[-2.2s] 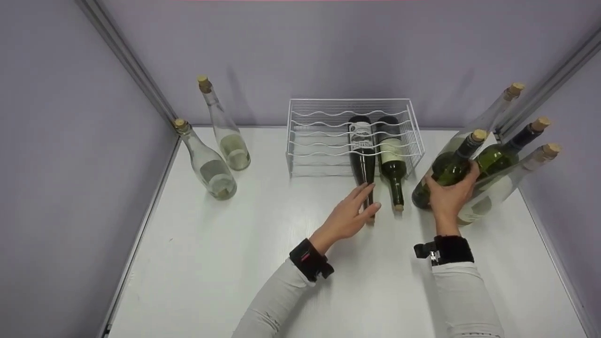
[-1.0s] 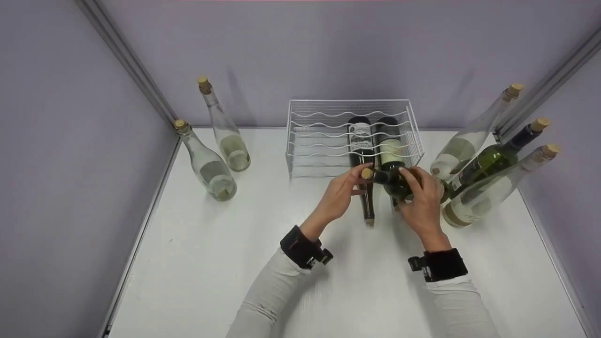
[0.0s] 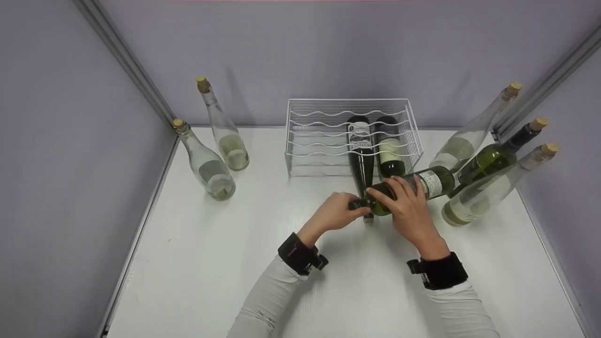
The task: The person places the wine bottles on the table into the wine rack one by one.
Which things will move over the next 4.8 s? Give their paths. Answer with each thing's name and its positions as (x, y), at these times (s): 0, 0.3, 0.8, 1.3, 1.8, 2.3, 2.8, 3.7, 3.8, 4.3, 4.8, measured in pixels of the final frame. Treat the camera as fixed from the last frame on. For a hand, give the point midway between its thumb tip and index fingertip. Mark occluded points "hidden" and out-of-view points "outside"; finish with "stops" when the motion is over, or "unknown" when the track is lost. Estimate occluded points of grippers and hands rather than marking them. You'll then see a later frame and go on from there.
green wine bottle with cream and dark labels: (405, 192) (402, 193) (392, 194) (373, 191) (354, 192) (337, 194) (324, 196) (318, 180) (319, 178) (324, 170) (328, 165)
left hand: (365, 212) (364, 214) (356, 218) (343, 218) (325, 222) (308, 228) (299, 230) (307, 213) (309, 210) (317, 202) (328, 199)
right hand: (383, 197) (381, 199) (369, 205) (368, 201) (383, 191) (375, 191) (362, 192) (352, 197) stops

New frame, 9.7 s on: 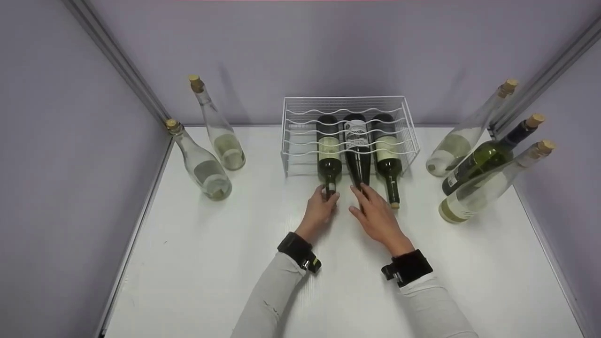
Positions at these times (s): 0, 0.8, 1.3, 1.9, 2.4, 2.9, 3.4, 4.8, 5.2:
slender clear bottle with white and yellow label: (487, 189) (487, 189) (487, 189) (487, 189) (487, 189) (487, 189) (480, 187) (415, 191) (406, 197)
left hand: (329, 188) (332, 187) (338, 190) (343, 193) (359, 195) (380, 199) (383, 199) (360, 176) (361, 180)
right hand: (349, 197) (390, 194) (428, 187) (478, 188) (490, 186) (486, 181) (474, 180) (411, 191) (404, 195)

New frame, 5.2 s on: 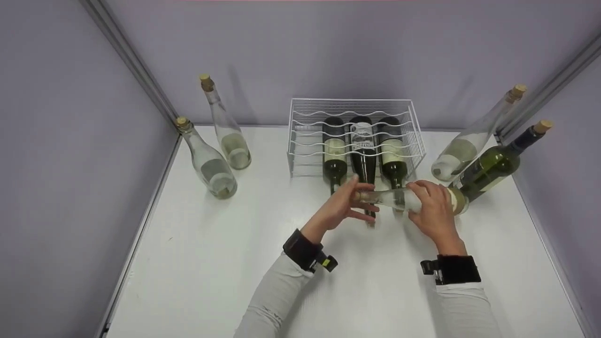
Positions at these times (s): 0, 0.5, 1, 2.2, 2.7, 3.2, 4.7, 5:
slender clear bottle with white and yellow label: (411, 200) (407, 204) (406, 205) (386, 192) (362, 193) (342, 191) (297, 197) (296, 196)
left hand: (366, 182) (370, 210) (373, 217) (347, 216) (327, 218) (307, 220) (270, 234) (273, 232)
right hand: (409, 198) (401, 206) (400, 204) (395, 198) (384, 200) (374, 199) (356, 203) (355, 204)

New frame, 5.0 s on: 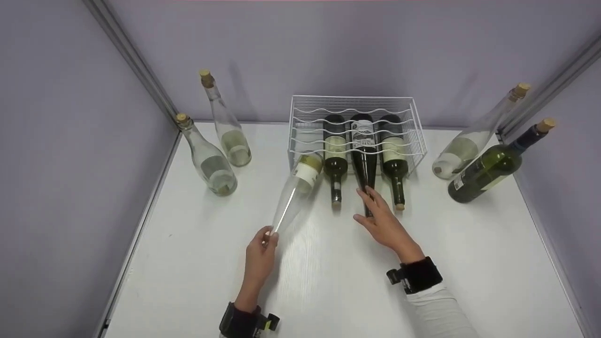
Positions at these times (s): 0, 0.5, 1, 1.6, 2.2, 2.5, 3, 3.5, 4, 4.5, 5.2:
slender clear bottle with white and yellow label: (296, 193) (300, 183) (303, 173) (303, 166) (305, 161) stops
left hand: (273, 230) (285, 219) (292, 208) (297, 199) (301, 189) (302, 188) (305, 185) (306, 185) (308, 188) (305, 186) (298, 188)

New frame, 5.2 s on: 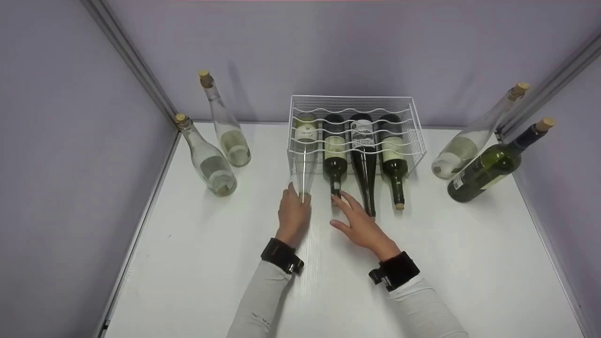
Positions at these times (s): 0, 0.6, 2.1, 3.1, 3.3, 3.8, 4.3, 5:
wide clear bottle with gray label: (210, 162) (210, 162) (210, 162) (212, 162) (217, 161) (239, 163) (267, 172) (275, 184)
left hand: (298, 188) (267, 187) (206, 169) (214, 165) (220, 166) (238, 167) (258, 175) (268, 184)
right hand: (331, 209) (322, 207) (302, 211) (298, 213) (300, 210) (304, 204) (311, 193) (319, 184)

